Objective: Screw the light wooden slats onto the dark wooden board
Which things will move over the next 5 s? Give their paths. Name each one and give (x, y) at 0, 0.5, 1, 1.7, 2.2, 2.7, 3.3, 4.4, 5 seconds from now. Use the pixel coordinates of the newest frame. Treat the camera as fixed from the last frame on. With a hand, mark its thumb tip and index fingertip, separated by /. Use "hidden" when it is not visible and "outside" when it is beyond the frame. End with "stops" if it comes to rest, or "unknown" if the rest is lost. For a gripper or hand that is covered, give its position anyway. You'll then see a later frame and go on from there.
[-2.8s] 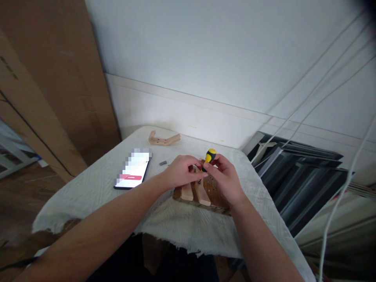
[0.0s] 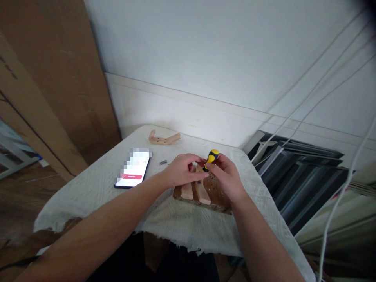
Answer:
left hand: (208, 176)/(204, 169) (206, 175)/(201, 173) (205, 174)/(202, 172) (206, 174)/(202, 171) (206, 174)/(202, 173) (204, 174)/(201, 175) (206, 174)/(200, 172) (205, 174)/(200, 173) (202, 174)/(198, 176)

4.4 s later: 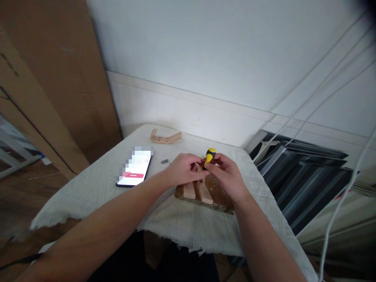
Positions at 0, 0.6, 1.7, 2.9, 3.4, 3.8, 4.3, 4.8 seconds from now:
yellow and black screwdriver: (209, 157) (207, 158) (207, 158) (219, 153) (218, 154) (217, 153) (214, 152) (213, 150)
left hand: (206, 173)/(202, 172) (203, 173)/(200, 175) (205, 174)/(201, 173) (206, 162)/(209, 160) (205, 163)/(209, 162) (206, 164)/(209, 162) (206, 164)/(206, 162) (207, 162)/(208, 159)
right hand: (205, 164)/(206, 162) (205, 164)/(206, 159) (205, 166)/(206, 161) (219, 154)/(218, 153) (217, 155)/(217, 152) (215, 155)/(215, 153) (212, 156)/(210, 154) (210, 157)/(207, 156)

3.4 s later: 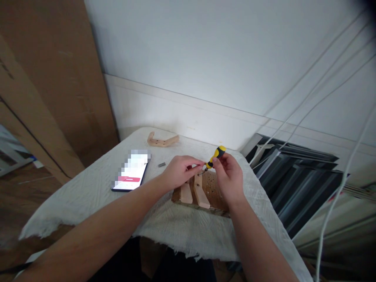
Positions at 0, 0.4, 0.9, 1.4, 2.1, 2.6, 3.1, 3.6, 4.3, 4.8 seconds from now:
yellow and black screwdriver: (214, 157) (213, 157) (211, 155) (210, 154) (208, 154) (210, 155) stops
right hand: (214, 159)/(213, 156) (212, 159)/(212, 157) (209, 160)/(207, 158) (207, 161)/(204, 160) (207, 162)/(206, 158) (204, 162)/(208, 159) (205, 163)/(208, 161) (207, 161)/(204, 162) (205, 162)/(207, 159) (206, 161)/(206, 159)

